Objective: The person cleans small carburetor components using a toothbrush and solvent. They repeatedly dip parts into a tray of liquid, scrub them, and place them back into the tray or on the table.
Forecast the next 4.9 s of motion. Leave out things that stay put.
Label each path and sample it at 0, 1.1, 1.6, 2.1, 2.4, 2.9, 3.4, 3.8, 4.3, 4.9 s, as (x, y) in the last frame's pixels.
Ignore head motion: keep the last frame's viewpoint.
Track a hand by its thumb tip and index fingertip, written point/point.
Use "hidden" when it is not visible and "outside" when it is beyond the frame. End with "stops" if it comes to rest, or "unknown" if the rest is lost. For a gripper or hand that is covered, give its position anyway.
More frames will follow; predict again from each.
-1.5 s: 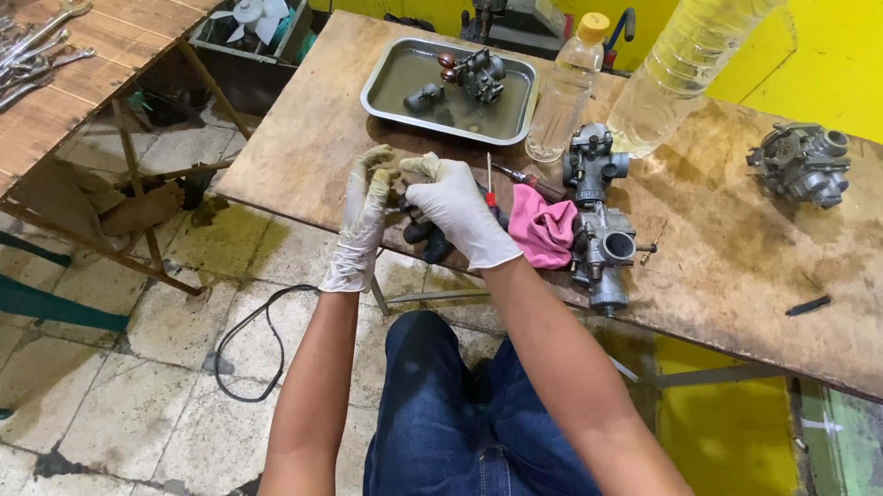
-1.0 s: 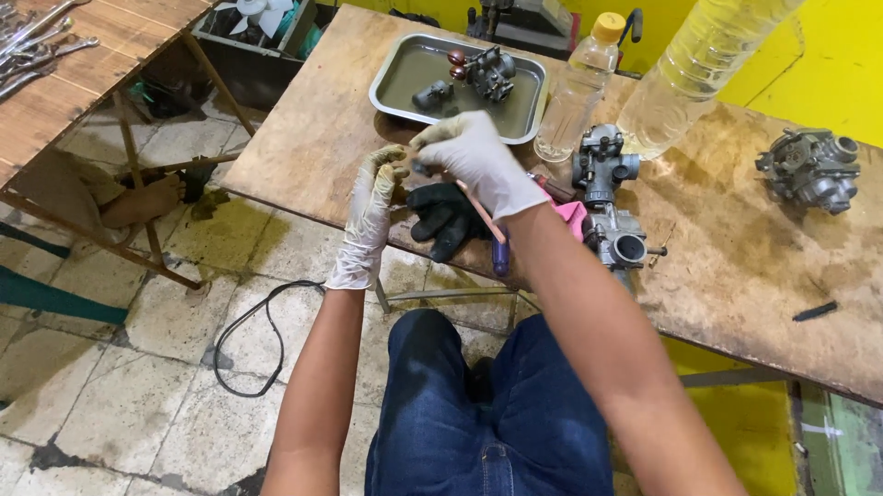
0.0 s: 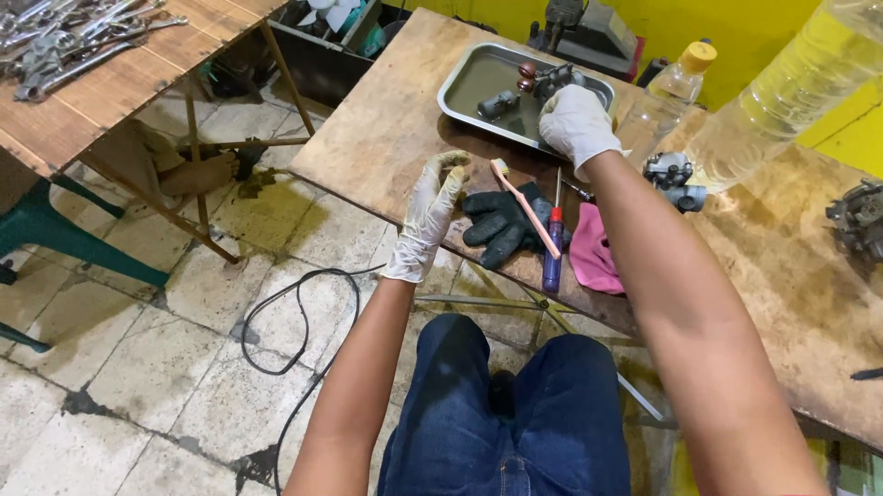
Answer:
right hand: (526, 119)/(507, 119) (522, 191)/(508, 189) (573, 190)/(564, 176) (576, 188)/(564, 177) (580, 184)/(569, 178) (578, 185)/(569, 177) (578, 185)/(567, 178) (581, 183)/(569, 177) (568, 167)/(563, 170) (553, 86)/(537, 75)

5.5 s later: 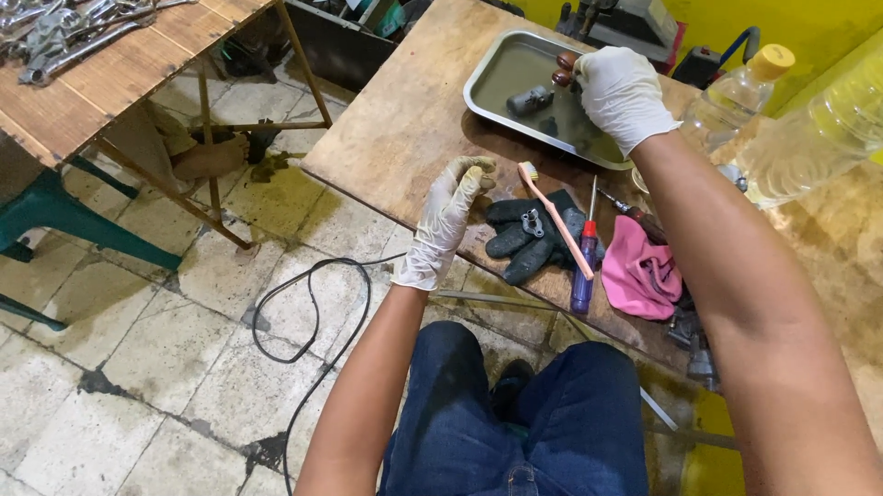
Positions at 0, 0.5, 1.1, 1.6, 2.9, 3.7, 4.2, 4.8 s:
left hand: (477, 167)/(492, 169) (479, 170)/(493, 169) (477, 165)/(491, 167) (475, 168)/(488, 164) (497, 167)/(504, 169) (511, 82)/(507, 92) (535, 89)/(522, 110) (560, 94)/(566, 90)
right hand: (576, 81)/(578, 79) (581, 85)/(561, 66) (531, 161)/(522, 172) (540, 213)/(541, 213) (856, 282)/(829, 263) (792, 218)/(767, 224) (762, 235)/(755, 246) (755, 241)/(755, 254)

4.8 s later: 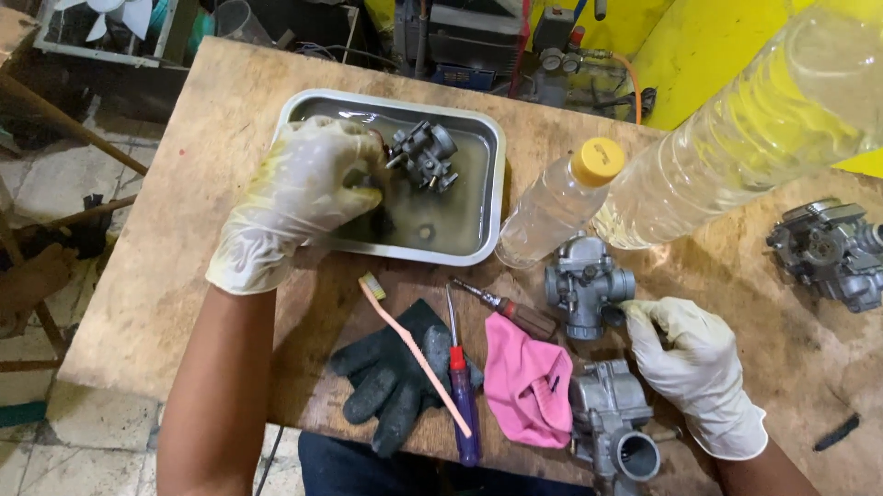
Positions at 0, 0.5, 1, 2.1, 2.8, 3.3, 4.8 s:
pink toothbrush: (415, 354) (415, 354) (415, 354) (415, 354) (415, 354) (399, 344) (418, 430)
small black round cap: (378, 221) (378, 221) (378, 221) (329, 179) (346, 388) (380, 395) (384, 378)
gray cylindrical throttle slide: (349, 181) (349, 176) (352, 170) hidden (323, 258) stops
left hand: (372, 194)/(380, 184) (327, 192)/(352, 170) (358, 221)/(376, 187) (364, 193)/(352, 179) (379, 380)/(357, 390) (394, 399)/(387, 390) (407, 382)/(386, 364)
right hand: (634, 310)/(637, 322) (631, 321)/(635, 331) (628, 319)/(641, 340) (627, 314)/(629, 319) (653, 358)/(656, 377) (435, 384)/(437, 367) outside/(435, 449)

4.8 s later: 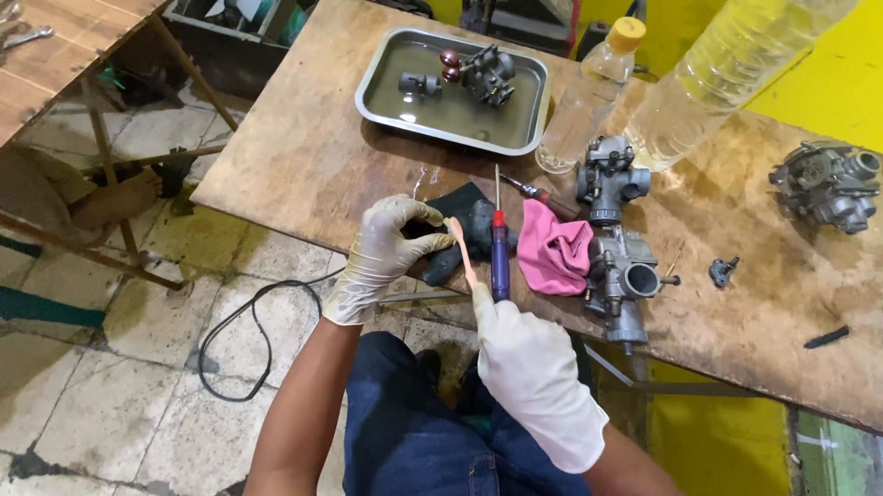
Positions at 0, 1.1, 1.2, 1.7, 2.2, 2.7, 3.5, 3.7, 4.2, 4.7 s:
pink toothbrush: (466, 262) (490, 149) (493, 147) (482, 251) (474, 247) (475, 254) (472, 250) (481, 248) (485, 257) (485, 257)
small black round cap: (440, 230) (423, 233) (423, 235) (445, 232) (446, 225) (447, 221) (444, 220) (448, 220) (448, 226) (439, 229)
left hand: (457, 240)/(443, 219) (417, 247)/(443, 211) (419, 248)/(449, 218) (447, 246)/(449, 222) (458, 238)/(445, 216) (458, 233)/(442, 214) (456, 233)/(443, 214) (458, 238)/(447, 212) (450, 239)/(453, 212) (434, 236)/(445, 218)
right hand: (494, 332)/(476, 286) (494, 172)/(496, 162) (502, 175)/(502, 164) (507, 303)/(496, 265) (489, 292)/(482, 263) (490, 304)/(480, 268) (485, 300)/(477, 267) (498, 295)/(490, 263) (504, 304)/(497, 276) (507, 304)/(500, 280)

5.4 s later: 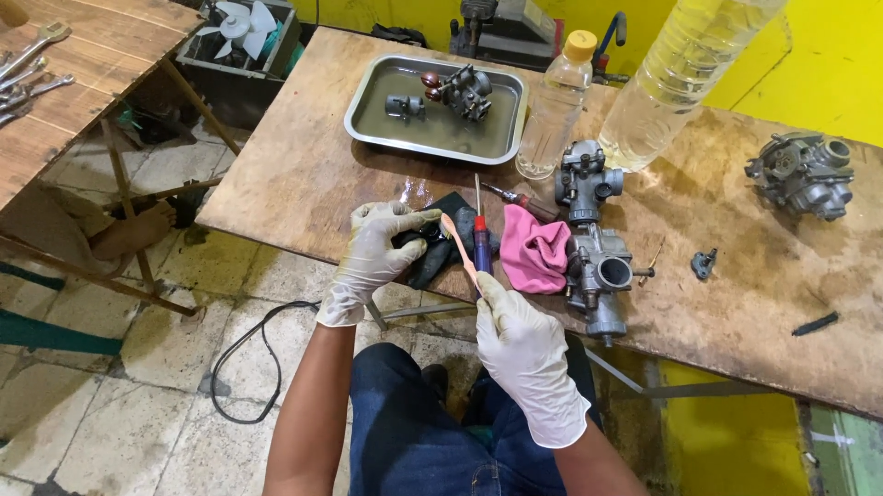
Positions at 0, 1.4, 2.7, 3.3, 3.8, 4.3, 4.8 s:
pink toothbrush: (466, 259) (464, 251) (460, 244) (457, 244) (450, 270) (457, 255) (455, 255)
right hand: (486, 303)/(476, 277) (482, 295)/(474, 271) (483, 290)/(472, 261) (476, 286)/(467, 263) (470, 317)/(465, 282) (477, 302)/(470, 265) (478, 300)/(465, 260)

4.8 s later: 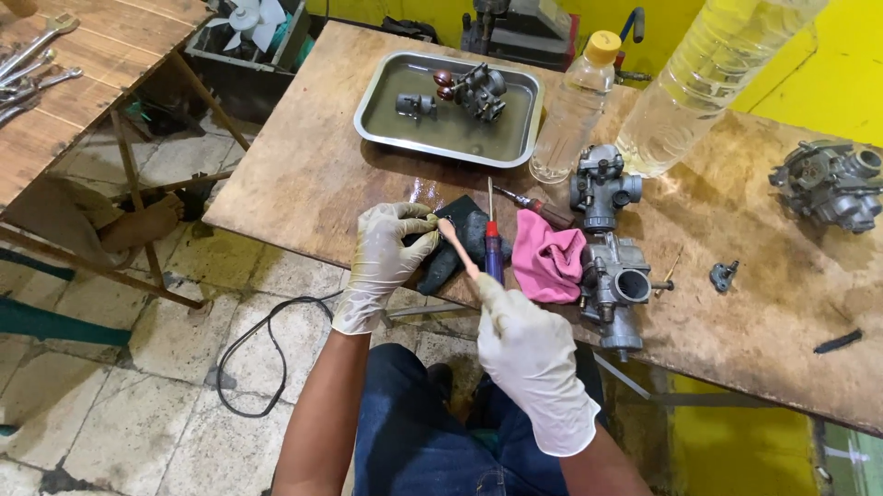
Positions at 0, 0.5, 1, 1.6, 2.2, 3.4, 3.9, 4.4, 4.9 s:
pink toothbrush: (468, 263) (472, 258) (477, 250) (473, 263) (468, 259) (473, 234) (467, 233) (461, 230) (446, 210)
small black round cap: (440, 227) (443, 230) (445, 227) (442, 229) (440, 228) (440, 221) (432, 219) (432, 213) (426, 211)
left hand: (439, 235)/(439, 225) (440, 236)/(439, 228) (439, 239)/(439, 230) (438, 239)/(437, 230) (439, 236)/(438, 229) (435, 230)/(431, 225) (430, 225)/(427, 229) (425, 221)/(421, 223) (419, 217)/(419, 218)
right hand: (491, 311)/(478, 269) (492, 305)/(478, 276) (497, 299)/(486, 271) (496, 305)/(479, 275) (494, 305)/(476, 272) (483, 268)/(480, 237) (472, 258)/(475, 238) (471, 235)/(474, 224) (445, 219)/(446, 220)

